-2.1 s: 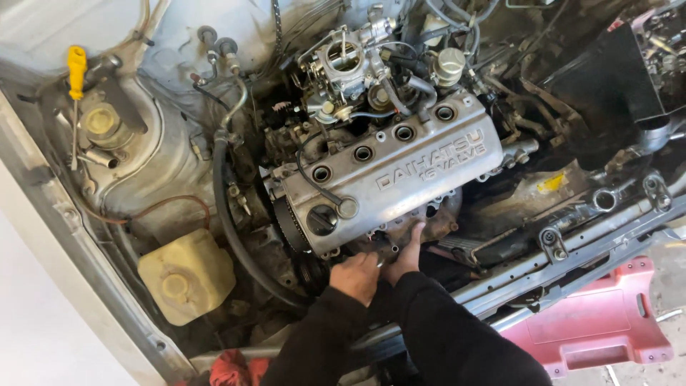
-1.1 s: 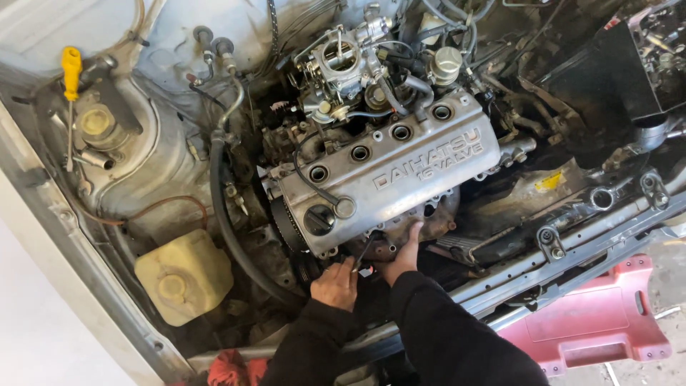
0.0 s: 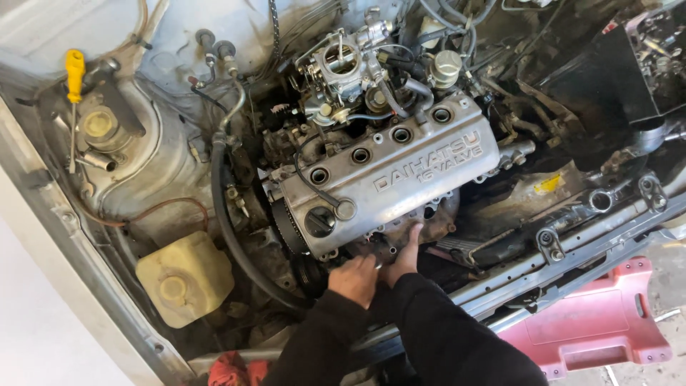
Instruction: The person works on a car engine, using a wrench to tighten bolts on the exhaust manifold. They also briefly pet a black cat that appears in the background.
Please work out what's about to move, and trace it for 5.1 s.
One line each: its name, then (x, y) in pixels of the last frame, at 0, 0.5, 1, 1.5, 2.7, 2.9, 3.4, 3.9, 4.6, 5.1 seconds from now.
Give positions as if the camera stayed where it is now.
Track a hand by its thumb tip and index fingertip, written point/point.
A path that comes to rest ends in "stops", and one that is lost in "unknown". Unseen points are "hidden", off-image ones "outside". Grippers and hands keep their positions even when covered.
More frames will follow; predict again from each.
metal wrench: (375, 255) (387, 255) (370, 261) (361, 260) (365, 261) (365, 260) (362, 259) (374, 264) (366, 260) (368, 262)
left hand: (376, 268)/(371, 266) (382, 268)/(379, 267) (364, 270)/(363, 264) (355, 276)/(353, 264) (363, 275)/(360, 266) (361, 270)/(358, 260) (356, 274)/(354, 264) (370, 277)/(369, 270) (364, 273)/(360, 264) (362, 279)/(359, 264)

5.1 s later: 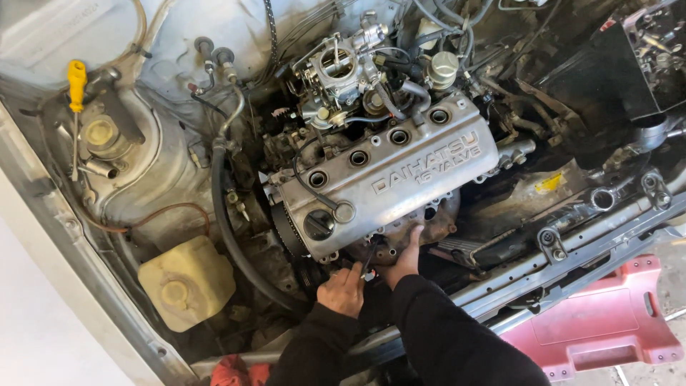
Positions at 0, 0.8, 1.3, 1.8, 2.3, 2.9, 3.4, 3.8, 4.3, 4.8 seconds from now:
metal wrench: (368, 261) (385, 254) (363, 260) (375, 254) (367, 260) (362, 260) (383, 256) (363, 260) (387, 254) (374, 261)
left hand: (361, 278)/(358, 263) (381, 269)/(379, 267) (364, 271)/(363, 263) (378, 266)/(370, 265) (362, 273)/(359, 264) (359, 273)/(354, 266) (381, 272)/(376, 270) (357, 273)/(355, 262) (390, 272)/(384, 270) (362, 276)/(361, 271)

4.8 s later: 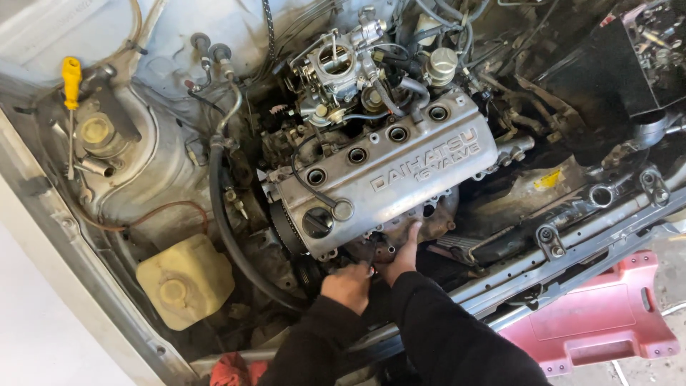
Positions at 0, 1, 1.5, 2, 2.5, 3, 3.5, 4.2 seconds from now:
metal wrench: (371, 258) (360, 254) (376, 257) (361, 258) (384, 252) (371, 256) (362, 256) (382, 253)
left hand: (359, 274)/(358, 268) (350, 271)/(348, 268) (374, 274)/(368, 271) (351, 274)/(348, 271) (380, 273)/(377, 268) (369, 268)/(366, 266) (357, 276)/(353, 271) (376, 274)/(373, 269)

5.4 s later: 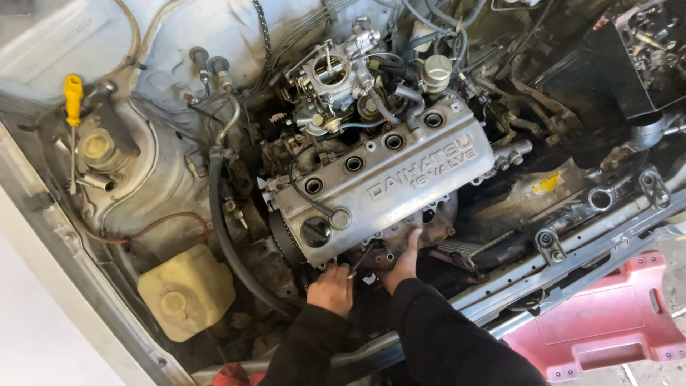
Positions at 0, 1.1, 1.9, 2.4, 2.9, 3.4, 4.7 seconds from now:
metal wrench: (357, 264) (386, 257) (386, 256) (366, 263) (361, 266) (386, 259) (361, 269)
left hand: (352, 278)/(349, 270) (381, 279)/(379, 276) (385, 282)/(382, 279) (366, 274)/(364, 268) (357, 284)/(354, 277) (387, 280)/(379, 279) (357, 286)/(354, 279)

